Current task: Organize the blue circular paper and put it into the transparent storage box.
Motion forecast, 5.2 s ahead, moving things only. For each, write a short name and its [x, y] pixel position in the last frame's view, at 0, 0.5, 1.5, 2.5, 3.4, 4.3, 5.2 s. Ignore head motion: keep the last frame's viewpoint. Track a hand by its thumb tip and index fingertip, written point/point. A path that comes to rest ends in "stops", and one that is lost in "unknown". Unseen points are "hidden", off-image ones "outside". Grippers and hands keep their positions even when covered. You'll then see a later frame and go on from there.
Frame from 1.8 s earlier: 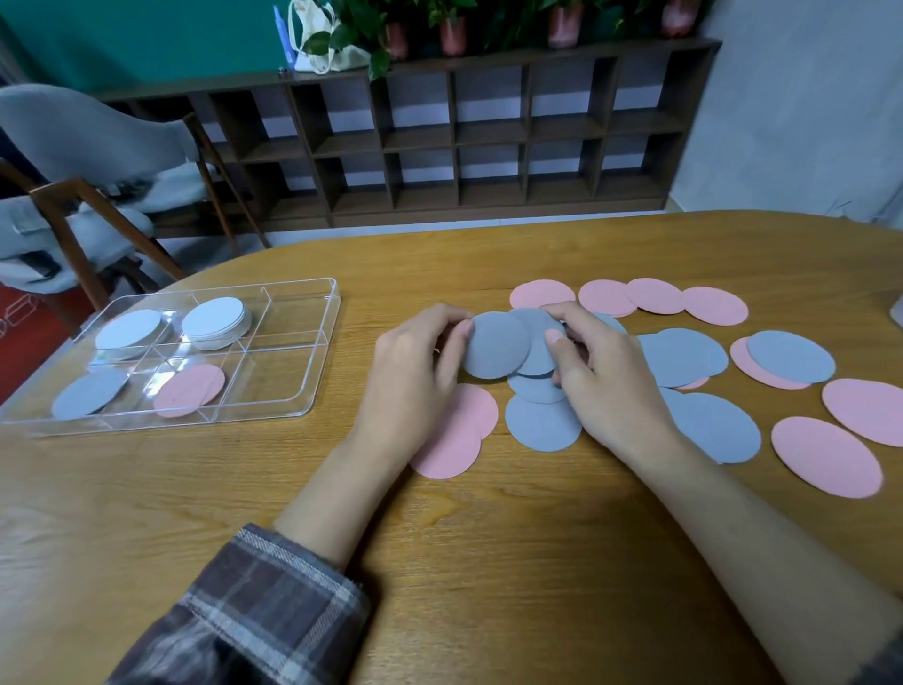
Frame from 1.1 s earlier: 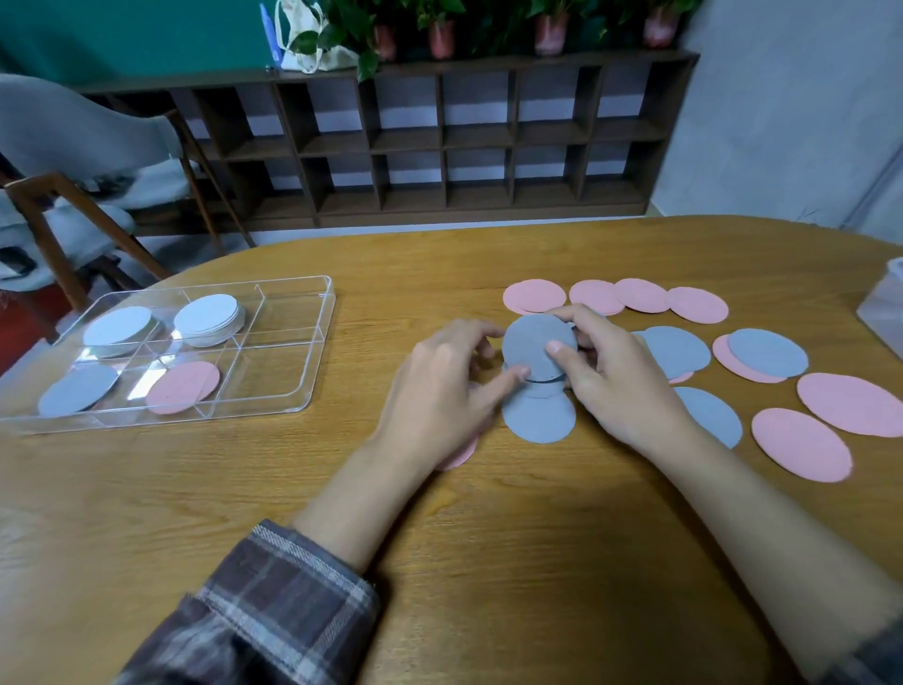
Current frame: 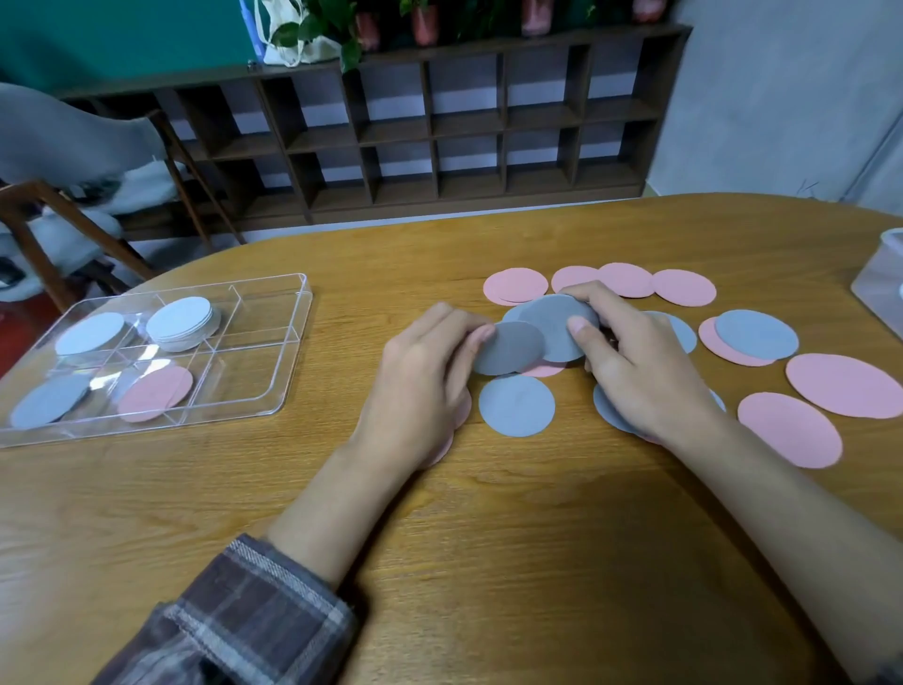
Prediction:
stack of blue paper circles: [559, 328] [525, 351] [555, 339] [531, 357] [648, 321] [625, 325] [617, 330]
blue paper circle: [506, 347] [525, 354] hidden hidden hidden hidden hidden
blue paper circle: [516, 405] [516, 405] [504, 361] [531, 359] hidden hidden hidden
blue paper circle: hidden [565, 311] [565, 311] [565, 311] [571, 320] [562, 357] [555, 359]
left hand: [471, 327]/[479, 335] [496, 347]/[491, 330] [495, 343]/[499, 349] [507, 351]/[494, 342] [574, 352]/[559, 301] [538, 336]/[530, 350] [580, 385]/[555, 343]
right hand: [575, 320]/[553, 302] [535, 349]/[520, 332] [566, 331]/[550, 312] [540, 359]/[526, 326] [660, 321]/[646, 303] [642, 327]/[619, 293] [637, 327]/[615, 288]

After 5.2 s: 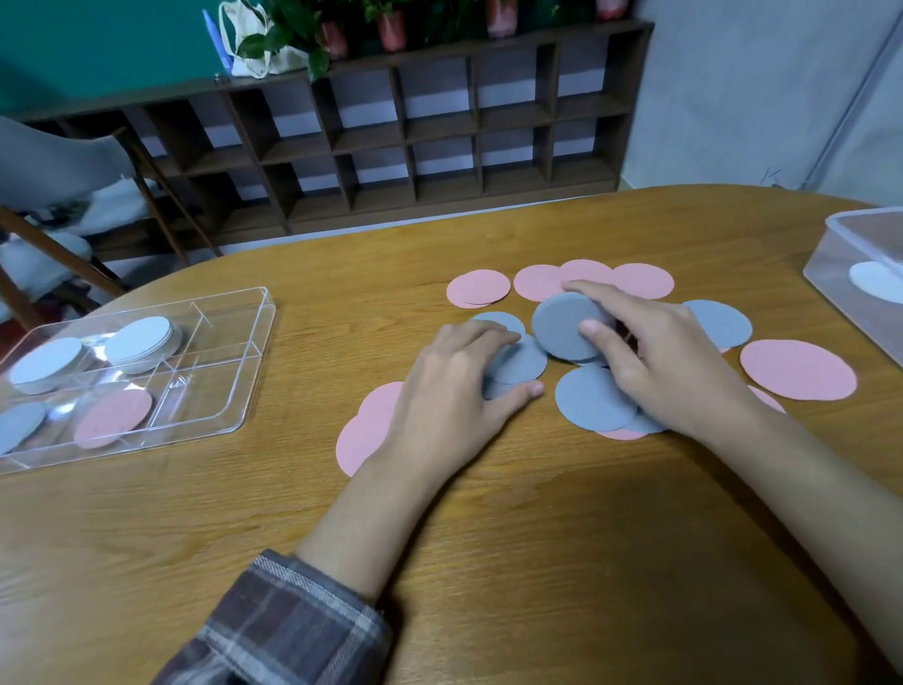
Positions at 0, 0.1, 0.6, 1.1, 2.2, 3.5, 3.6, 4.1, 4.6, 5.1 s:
stack of blue paper circles: [571, 326] [582, 318] [580, 323] [549, 341] [566, 335] [584, 315] [588, 317] [585, 321] [570, 326] [552, 348]
blue paper circle: [514, 359] [514, 359] [511, 341] [542, 351] hidden hidden hidden hidden hidden hidden
blue paper circle: [492, 384] [492, 384] [492, 384] [492, 384] [473, 362] hidden hidden hidden hidden hidden
blue paper circle: [495, 326] [495, 326] [495, 326] [495, 326] [495, 326] [493, 332] [493, 341] [486, 341] [536, 344] [551, 352]
left hand: [538, 383]/[514, 342] [535, 386]/[515, 345] [501, 333]/[507, 340] [512, 341]/[506, 325] [488, 340]/[478, 361] [520, 373]/[499, 328] [518, 370]/[500, 331] [489, 336]/[491, 345] [499, 335]/[506, 328] [526, 343]/[526, 337]
right hand: [591, 322]/[567, 285] [602, 317]/[578, 278] [597, 322]/[572, 292] [580, 321]/[540, 296] [582, 335]/[554, 292] [608, 309]/[583, 266] [609, 312]/[583, 268] [599, 322]/[570, 283] [596, 316]/[553, 284] [563, 344]/[535, 298]

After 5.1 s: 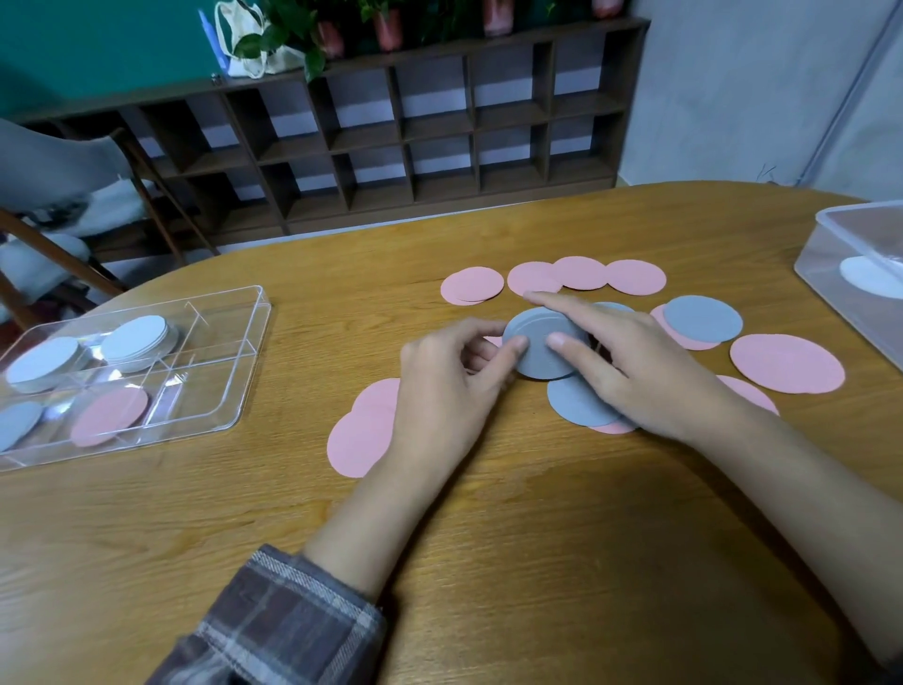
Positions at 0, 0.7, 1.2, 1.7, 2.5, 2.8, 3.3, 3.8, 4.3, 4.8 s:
stack of blue paper circles: [543, 343] [593, 309] [575, 315] [545, 343] [596, 325] [684, 316] [663, 323] [643, 324] [616, 336] [649, 332]
blue paper circle: [587, 395] [585, 390] [550, 349] [544, 350] hidden hidden hidden hidden hidden hidden
blue paper circle: [630, 402] [630, 402] [630, 402] [630, 402] [630, 402] [644, 398] [640, 395] [626, 355] [622, 350] hidden
left hand: [517, 339]/[517, 333] [582, 411]/[571, 380] [519, 349]/[528, 344] [507, 348]/[499, 349] [582, 377]/[556, 368] [648, 432]/[615, 380] [632, 412]/[606, 394] [581, 358]/[590, 334] [584, 339]/[574, 323] [591, 355]/[577, 315]
right hand: [553, 339]/[526, 294] [605, 305]/[580, 268] [593, 306]/[559, 276] [575, 325]/[532, 299] [603, 328]/[588, 302] [691, 322]/[677, 296] [672, 326]/[659, 299] [660, 326]/[631, 278] [628, 339]/[608, 281] [652, 329]/[636, 297]

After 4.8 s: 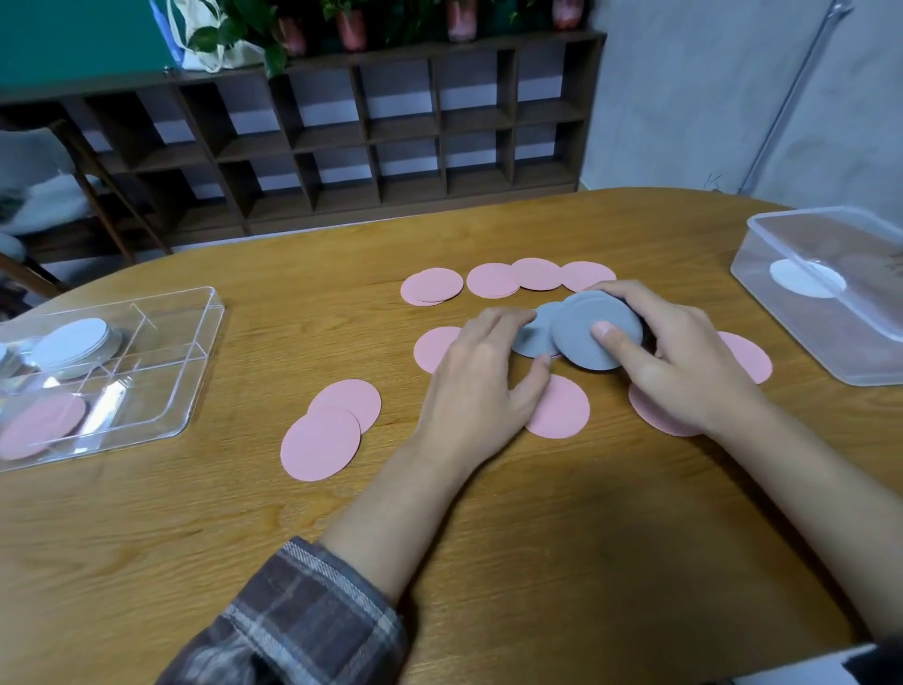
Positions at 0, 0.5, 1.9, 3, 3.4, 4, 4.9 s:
stack of blue paper circles: [597, 331] [612, 325] [575, 332] [606, 320] [605, 318] [592, 328] [610, 325]
blue paper circle: [533, 335] [534, 340] [572, 345] hidden hidden hidden hidden
blue paper circle: hidden hidden [536, 324] [534, 350] [536, 329] [557, 343] [608, 330]
left hand: [543, 353]/[530, 315] [546, 356]/[529, 329] [556, 335]/[538, 320] [554, 362]/[537, 331] [520, 318]/[520, 330] [540, 339]/[537, 313] [553, 341]/[543, 313]
right hand: [599, 328]/[585, 297] [614, 326]/[604, 291] [579, 337]/[568, 284] [609, 324]/[604, 293] [608, 324]/[600, 291] [603, 322]/[577, 292] [616, 326]/[601, 291]

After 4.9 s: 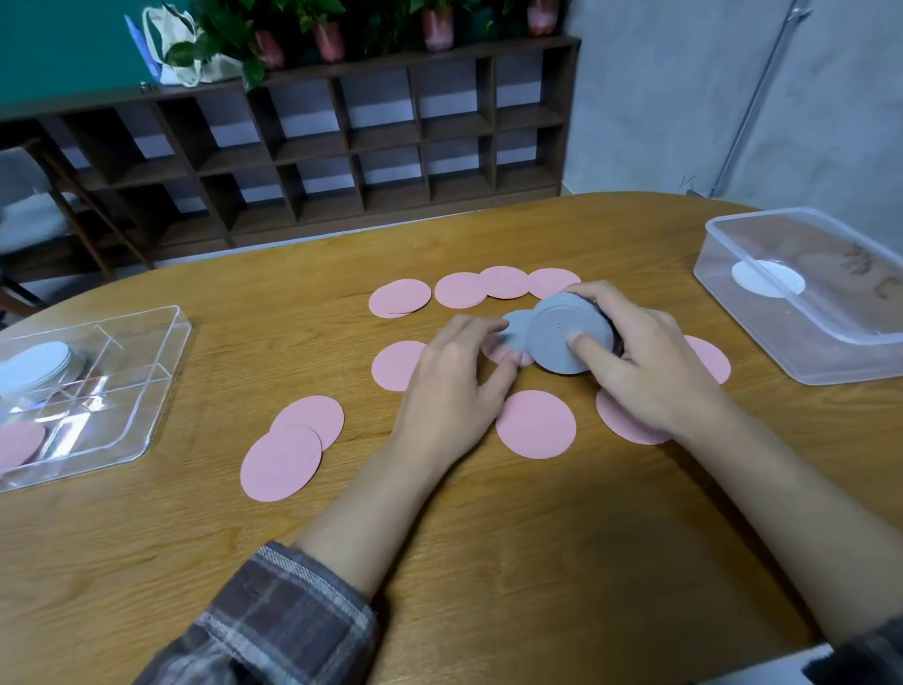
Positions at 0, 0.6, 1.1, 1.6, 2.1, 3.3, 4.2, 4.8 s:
stack of blue paper circles: [569, 333] [590, 323] [571, 318] [548, 327] [539, 329] [667, 315] [654, 313] [638, 324]
blue paper circle: [516, 331] [523, 345] [521, 335] [536, 341] [538, 338] hidden hidden hidden
blue paper circle: [612, 320] [612, 320] [612, 320] [612, 320] [612, 320] [617, 323] [607, 332] [617, 340]
left hand: [515, 350]/[505, 323] [536, 358]/[523, 336] [498, 321]/[503, 330] [519, 335]/[518, 300] [523, 330]/[514, 317] [612, 344]/[603, 306] [583, 321]/[582, 327] [604, 333]/[596, 292]
right hand: [575, 335]/[559, 300] [596, 321]/[588, 289] [578, 325]/[563, 287] [576, 320]/[540, 289] [540, 342]/[539, 278] [675, 321]/[667, 296] [661, 321]/[654, 293] [660, 324]/[628, 300]

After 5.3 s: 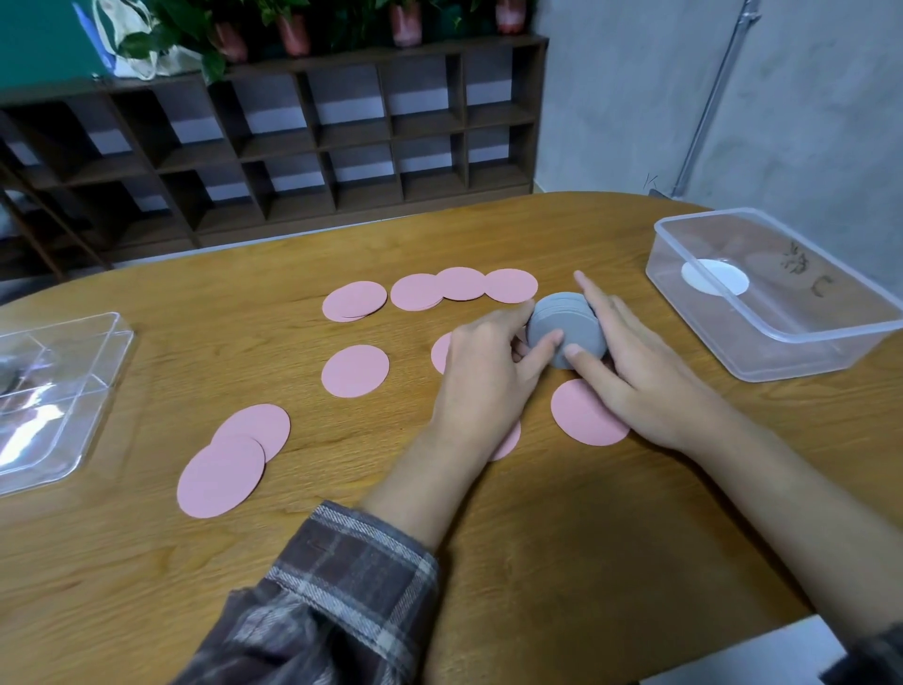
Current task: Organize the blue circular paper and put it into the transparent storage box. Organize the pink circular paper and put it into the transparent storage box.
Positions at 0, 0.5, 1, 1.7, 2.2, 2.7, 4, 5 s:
stack of blue paper circles: [567, 329] [571, 329] [569, 333] [538, 362] [104, 512] outside outside outside
left hand: [552, 330]/[532, 324] [543, 326]/[537, 297] [552, 340]/[528, 285] [513, 364]/[507, 337] [216, 446]/[205, 414] outside outside outside
right hand: [569, 344]/[575, 271] [577, 335]/[586, 266] [576, 343]/[566, 303] [550, 368]/[549, 328] [270, 438]/[270, 384] outside outside [55, 402]/[59, 367]

